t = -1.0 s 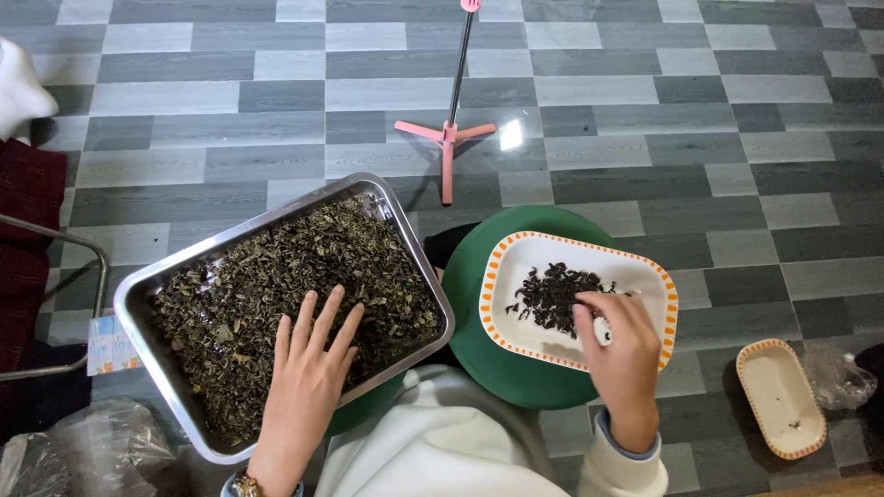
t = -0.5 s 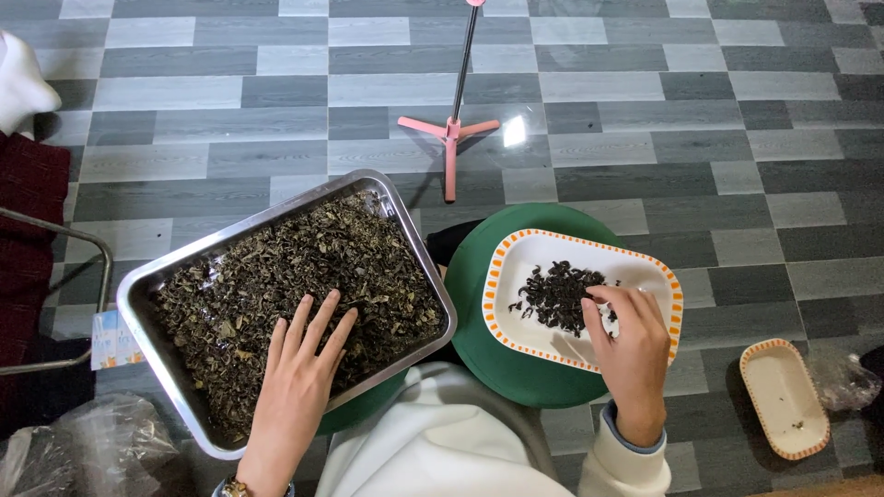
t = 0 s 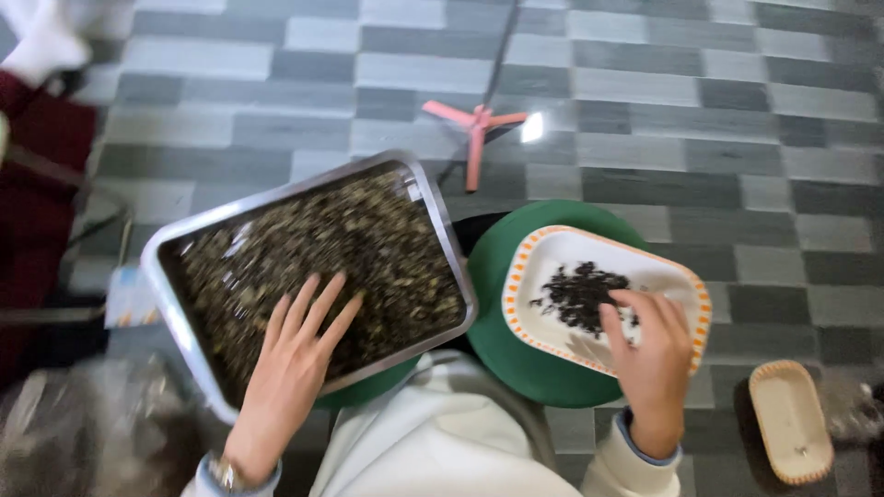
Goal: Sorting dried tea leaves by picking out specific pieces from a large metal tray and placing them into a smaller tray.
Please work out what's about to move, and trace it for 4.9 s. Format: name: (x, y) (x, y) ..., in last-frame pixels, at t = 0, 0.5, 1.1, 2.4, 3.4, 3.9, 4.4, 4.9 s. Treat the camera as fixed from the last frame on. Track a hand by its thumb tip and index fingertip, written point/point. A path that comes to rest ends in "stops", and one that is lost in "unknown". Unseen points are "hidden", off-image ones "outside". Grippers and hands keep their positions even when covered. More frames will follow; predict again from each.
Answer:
left hand: (320, 342)/(358, 296) (347, 336)/(330, 254) (314, 338)/(298, 284) (253, 269)/(287, 248) (285, 252)/(295, 244) (310, 244)/(308, 244) (310, 251)/(321, 251) (301, 258)/(328, 246)
right hand: (606, 308)/(612, 297) (592, 309)/(595, 301) (587, 307)/(588, 299) (576, 307)/(579, 301) (574, 311)/(578, 305) stops

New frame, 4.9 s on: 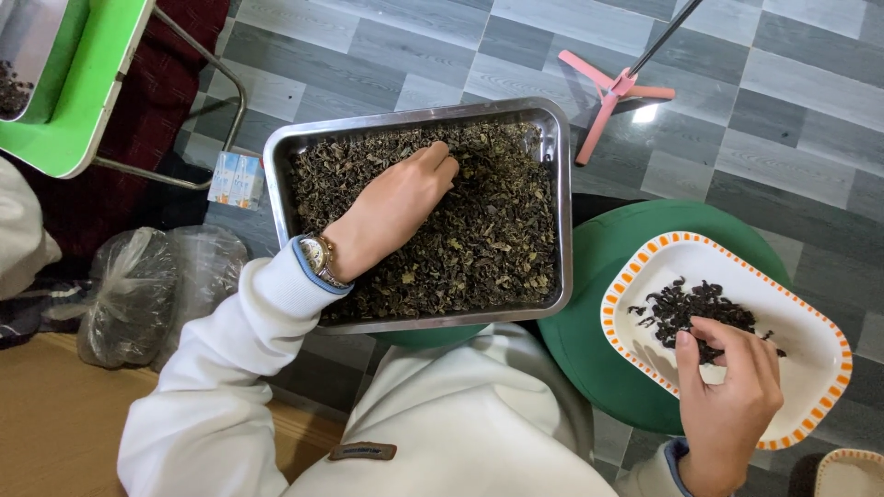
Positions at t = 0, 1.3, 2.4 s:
small dark dried tea leaf: hidden (457, 253) (460, 272)
left hand: (411, 186)/(442, 182) (445, 258)/(451, 250) (455, 277)/(463, 276)
right hand: (688, 329)/(696, 323) (479, 278)/(479, 258) (465, 276)/(462, 269)

